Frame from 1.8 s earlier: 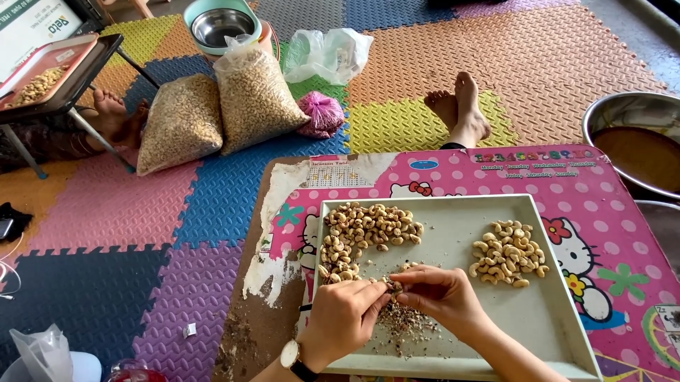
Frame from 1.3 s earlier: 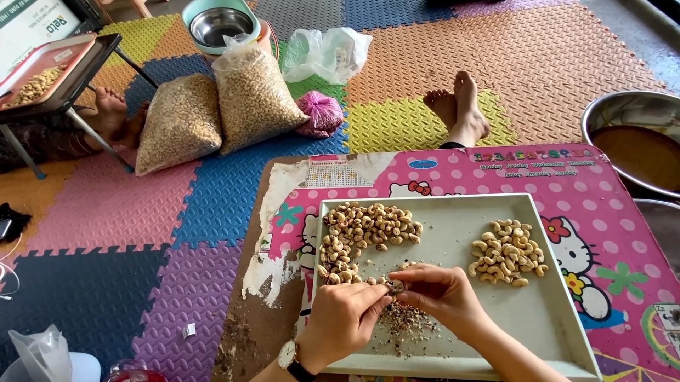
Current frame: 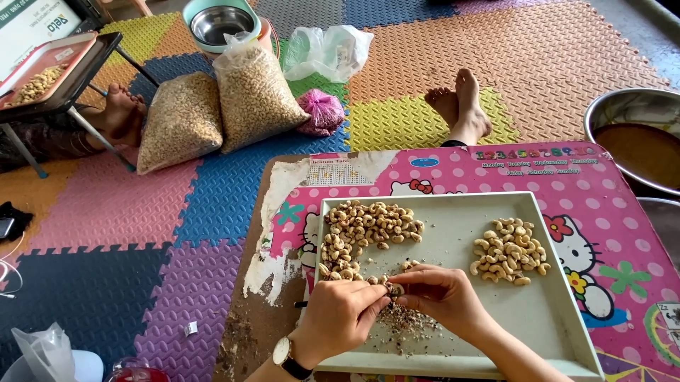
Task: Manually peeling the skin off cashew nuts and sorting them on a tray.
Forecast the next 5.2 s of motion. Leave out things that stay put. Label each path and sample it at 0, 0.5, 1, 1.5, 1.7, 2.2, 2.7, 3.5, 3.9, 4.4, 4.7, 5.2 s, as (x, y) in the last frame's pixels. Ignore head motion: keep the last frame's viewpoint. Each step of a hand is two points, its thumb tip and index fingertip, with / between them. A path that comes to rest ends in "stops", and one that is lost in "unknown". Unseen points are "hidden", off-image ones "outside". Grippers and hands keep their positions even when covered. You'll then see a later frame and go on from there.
left hand: (384, 300)/(384, 294) (385, 297)/(384, 289) (383, 293)/(385, 282) (384, 292)/(386, 280) (385, 291)/(386, 279) (383, 295)/(385, 283) (383, 296)/(401, 269) stops
right hand: (399, 305)/(391, 283) (401, 301)/(392, 282) (399, 297)/(393, 280) (402, 295)/(395, 275) (403, 292)/(396, 274) (402, 297)/(396, 278) (407, 292)/(402, 276) stops

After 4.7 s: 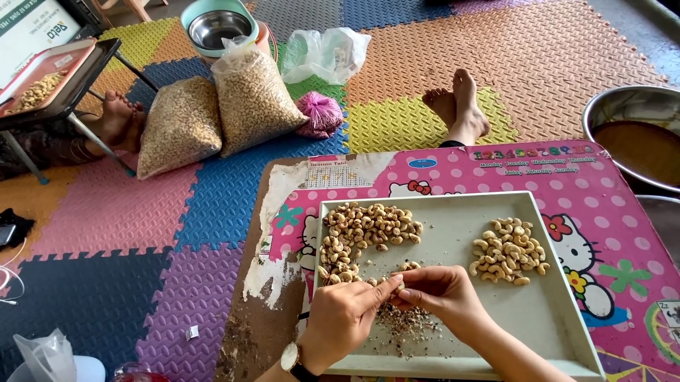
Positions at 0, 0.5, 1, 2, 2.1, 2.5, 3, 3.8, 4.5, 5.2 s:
small black-handled peeling knife: (378, 295) (378, 295) (378, 297) (376, 296) (376, 298) (377, 298) (378, 298) (364, 288) (347, 264) (372, 286)
cashew nut: (399, 286) (398, 288) (400, 291) (401, 284) (402, 285) (404, 290) (403, 290) (469, 252) hidden hidden
cashew nut: hidden hidden hidden hidden hidden hidden hidden hidden (367, 219) (397, 288)
left hand: (376, 300)/(398, 275) (377, 300)/(399, 276) (377, 301)/(402, 273) (382, 298)/(398, 270) (382, 300)/(399, 273) (378, 304)/(401, 277) (379, 303)/(402, 278) (370, 289)/(363, 292) (350, 268)/(359, 275) (376, 290)/(388, 276)
right hand: (404, 295)/(398, 281) (405, 295)/(395, 280) (410, 293)/(396, 283) (411, 288)/(401, 271) (411, 288)/(402, 271) (412, 291)/(404, 281) (410, 293)/(401, 283) (471, 254)/(462, 241) (372, 227)/(377, 227) (413, 289)/(400, 282)

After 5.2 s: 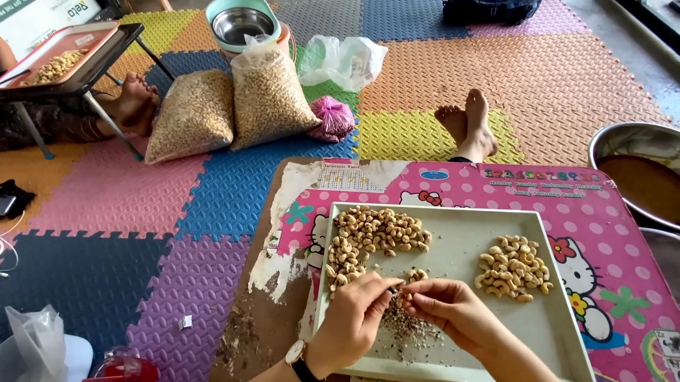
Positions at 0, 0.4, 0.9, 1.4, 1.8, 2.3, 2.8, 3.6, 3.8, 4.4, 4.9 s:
small black-handled peeling knife: (387, 292) (396, 304) (390, 311) (397, 308) (395, 304) stops
cashew nut: (405, 296) (416, 293) (415, 299) (417, 297) (417, 289) stops
left hand: (391, 296)/(403, 284) (398, 314)/(418, 287) (403, 316)/(410, 291) (400, 313)/(412, 286) (400, 310)/(413, 277) (396, 308)/(413, 276) (390, 311)/(411, 274) (392, 309)/(410, 276) (385, 311)/(409, 275) stops
right hand: (421, 299)/(408, 291) (426, 293)/(416, 283) (427, 299)/(415, 290) (428, 301)/(416, 289) (428, 296)/(422, 283) (422, 304)/(420, 293) (421, 306)/(420, 293) (420, 302)/(418, 287) stops

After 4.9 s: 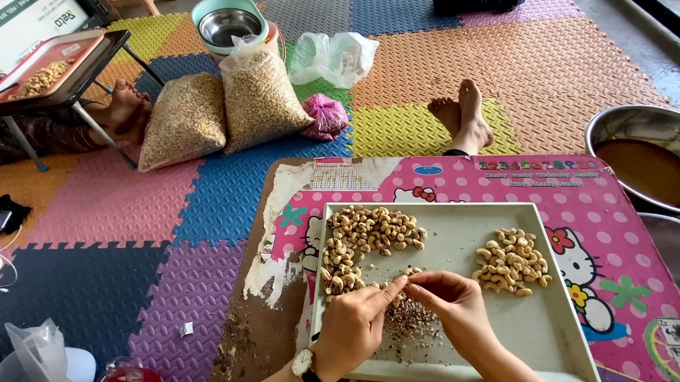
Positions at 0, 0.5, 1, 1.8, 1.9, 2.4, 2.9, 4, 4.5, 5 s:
small black-handled peeling knife: (385, 303) (381, 307) (389, 308) (389, 315) (389, 315) (390, 316) (387, 316) (385, 312) stops
cashew nut: (407, 284) (410, 283) (412, 294) (417, 300) stops
left hand: (378, 307)/(404, 273) (387, 309)/(407, 283) (391, 313)/(405, 280) (390, 321)/(417, 295) (385, 324)/(417, 291) (393, 323)/(419, 299) (388, 323)/(419, 299) (384, 323)/(415, 292) (390, 318)/(416, 292) (385, 318)/(415, 291)
right hand: (414, 293)/(410, 280) (419, 291)/(413, 275) (422, 298)/(410, 286) (422, 303)/(413, 290) (422, 303)/(413, 291) (422, 306)/(415, 294) (418, 309)/(408, 296) (419, 304)/(411, 296) stops

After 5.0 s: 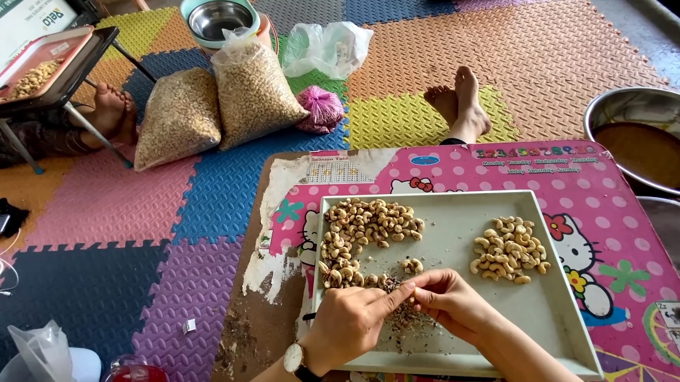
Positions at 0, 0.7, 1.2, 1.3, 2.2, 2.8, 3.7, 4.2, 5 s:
cashew nut: (412, 294) (411, 293) (410, 285) stops
left hand: (383, 309)/(412, 281) (382, 310)/(411, 280) (382, 297)/(398, 262) (382, 296)/(395, 267) (383, 304)/(405, 269) (378, 305)/(397, 280) (388, 301)/(391, 284) (385, 297)/(390, 279) (388, 298)/(390, 287)
right hand: (416, 293)/(407, 286) (417, 294)/(408, 286) (417, 287)/(409, 280) (418, 285)/(410, 274) (410, 297)/(407, 268) (411, 296)/(403, 277) stops

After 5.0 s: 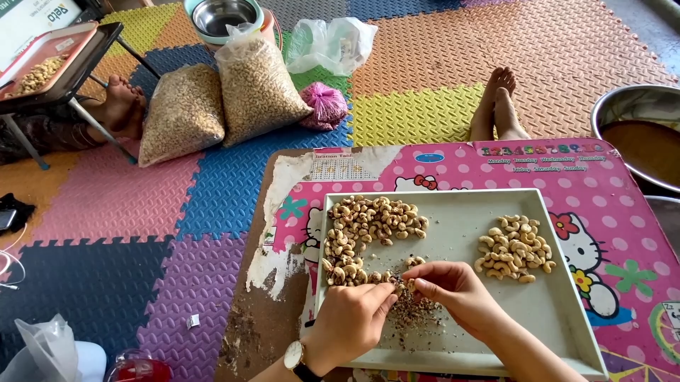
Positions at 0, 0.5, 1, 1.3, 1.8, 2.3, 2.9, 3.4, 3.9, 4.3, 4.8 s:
left hand: (390, 297)/(392, 286) (382, 296)/(389, 287) (390, 298)/(388, 295) (386, 291)/(395, 269) (391, 297)/(410, 268) (383, 296)/(406, 273) stops

